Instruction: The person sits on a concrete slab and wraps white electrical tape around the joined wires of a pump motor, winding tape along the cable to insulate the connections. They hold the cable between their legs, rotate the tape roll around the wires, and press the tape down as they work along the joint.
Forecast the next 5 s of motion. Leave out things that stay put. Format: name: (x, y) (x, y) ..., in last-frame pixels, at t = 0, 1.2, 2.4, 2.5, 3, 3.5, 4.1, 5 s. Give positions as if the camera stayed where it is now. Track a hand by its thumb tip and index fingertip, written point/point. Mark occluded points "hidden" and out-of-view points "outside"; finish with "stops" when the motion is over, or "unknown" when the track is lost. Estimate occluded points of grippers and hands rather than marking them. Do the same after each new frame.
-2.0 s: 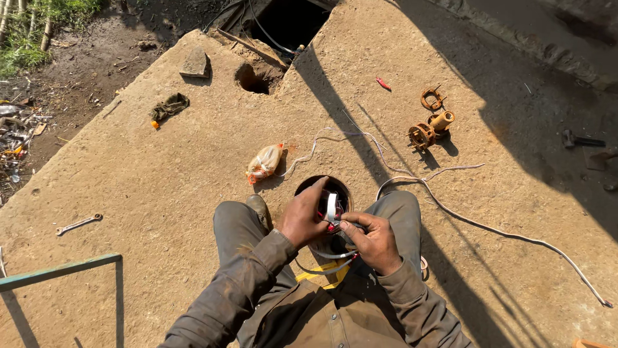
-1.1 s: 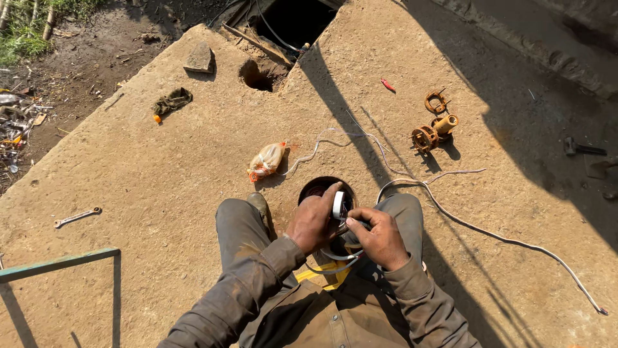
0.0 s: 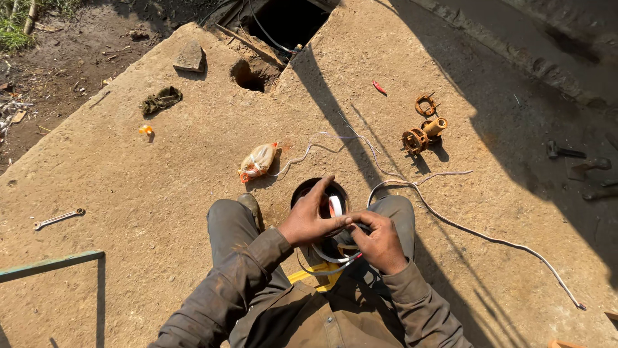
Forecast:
white electrical tape roll: (334, 206) (327, 203) (331, 216) (331, 218) (335, 199) (337, 218) (340, 204) (334, 219)
white pump cable with joined wires: (348, 223) (347, 215) (348, 207) (348, 206) (352, 214) (346, 205) (337, 216) (343, 217)
left hand: (342, 222)/(330, 176) (342, 217)/(339, 200) (338, 231)/(340, 202) (340, 235)/(343, 206) (345, 217)/(343, 189) (343, 233)/(339, 207) (334, 215)/(332, 198) (337, 226)/(339, 209)
right hand: (348, 224)/(345, 218) (348, 218)/(345, 207) (353, 209)/(349, 205) (352, 210)/(348, 205) (348, 215)/(346, 209) (350, 209)/(347, 206) (348, 217)/(345, 213) (350, 218)/(346, 214)

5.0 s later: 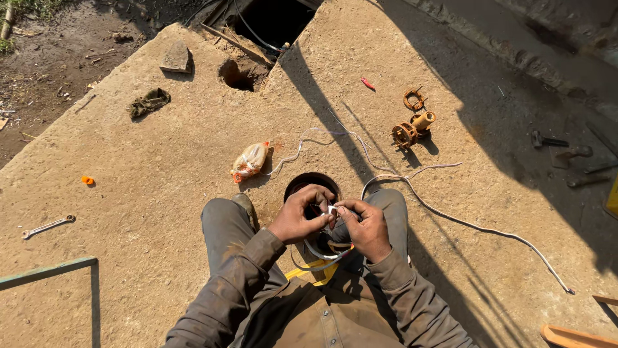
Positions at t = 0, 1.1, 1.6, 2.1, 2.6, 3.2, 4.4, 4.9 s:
white electrical tape roll: (325, 210) (341, 210) (342, 213) (349, 229) (347, 237) (353, 234) (349, 231) (366, 209)
white pump cable with joined wires: (334, 208) (338, 225) (343, 227) (355, 225) (354, 228) (360, 233) (358, 226) (352, 221)
left hand: (328, 217)/(330, 200) (340, 228)/(333, 220) (344, 230)/(342, 217) (345, 229)/(332, 220) (345, 223)/(342, 224) (348, 220)/(340, 224) (355, 213)/(343, 225) (354, 226)/(350, 225)
right hand: (341, 209)/(337, 206) (344, 226)/(341, 221) (352, 229)/(352, 221) (366, 241)/(359, 238) (356, 243)/(351, 238) (359, 246)/(354, 240) (358, 241)/(354, 233) (359, 227)/(358, 221)

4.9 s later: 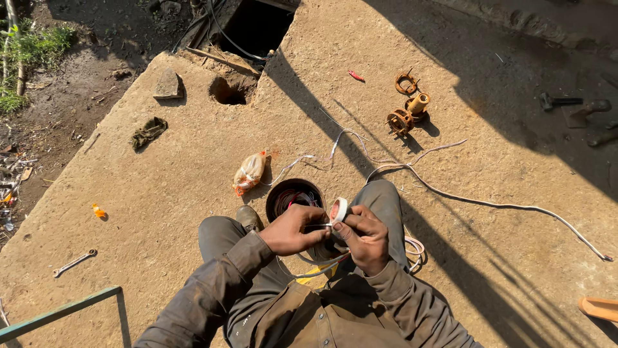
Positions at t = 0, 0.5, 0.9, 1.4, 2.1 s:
white electrical tape roll: (338, 211) (336, 215) (334, 222) (340, 230) (348, 215)
white pump cable with joined wires: (326, 225) (327, 228) (341, 238) (347, 240) (355, 236)
left hand: (328, 230)/(325, 229) (330, 239)/(326, 228) (331, 246)/(326, 233) (335, 247)/(331, 235) (339, 239)/(340, 224)
right hand: (334, 230)/(332, 224) (337, 233)/(335, 228) (347, 247)/(342, 239) (357, 248)/(351, 240) (348, 236)/(350, 230)

